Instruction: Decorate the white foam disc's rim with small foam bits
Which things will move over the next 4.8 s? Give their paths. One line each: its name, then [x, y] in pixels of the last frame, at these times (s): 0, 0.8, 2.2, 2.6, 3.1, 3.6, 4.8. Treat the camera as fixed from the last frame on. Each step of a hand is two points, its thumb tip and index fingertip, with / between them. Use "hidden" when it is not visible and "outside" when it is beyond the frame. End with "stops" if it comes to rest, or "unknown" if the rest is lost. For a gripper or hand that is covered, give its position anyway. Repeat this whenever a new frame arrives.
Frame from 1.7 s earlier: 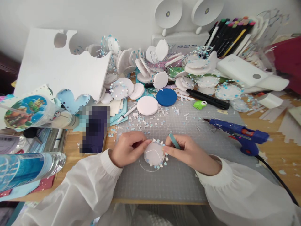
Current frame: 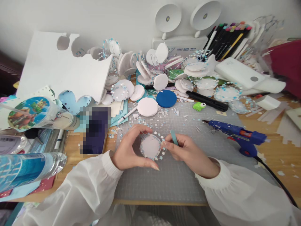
white foam disc with star-decorated wire rim: [151, 147] [151, 150] [154, 155] [152, 158] [154, 154] [156, 162] [156, 162]
teal tweezers: [174, 139] [175, 154] [174, 151] [171, 158] [198, 143] [198, 126] [181, 130]
left hand: [159, 172]/[152, 133] [167, 177]/[156, 139] [158, 184]/[162, 141] [158, 186]/[162, 148] [157, 182]/[163, 142] [159, 185]/[161, 136] [161, 190]/[165, 148]
right hand: [162, 141]/[164, 149] [165, 146]/[167, 149] [166, 153]/[158, 146] [166, 155]/[153, 157] [182, 134]/[171, 130] [199, 115]/[186, 127] [172, 129]/[177, 127]

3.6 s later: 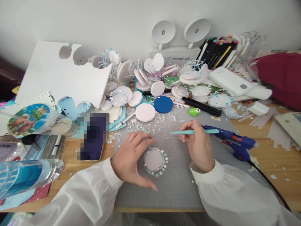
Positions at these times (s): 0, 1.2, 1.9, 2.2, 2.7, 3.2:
teal tweezers: [193, 132] [177, 136] [176, 139] [174, 143] [184, 135] [177, 136]
tiny foam bit: hidden hidden [152, 136] [149, 141] [140, 135] hidden
left hand: [156, 191]/[158, 141] [158, 196]/[162, 153] [148, 144]/[149, 136] [148, 144]/[150, 144] [140, 135]/[140, 135] [137, 134]/[139, 130]
right hand: [193, 121]/[182, 132] [169, 135]/[174, 132] [167, 138]/[180, 138] [166, 144]/[178, 142] [173, 133]/[184, 135] [169, 135]/[178, 136]

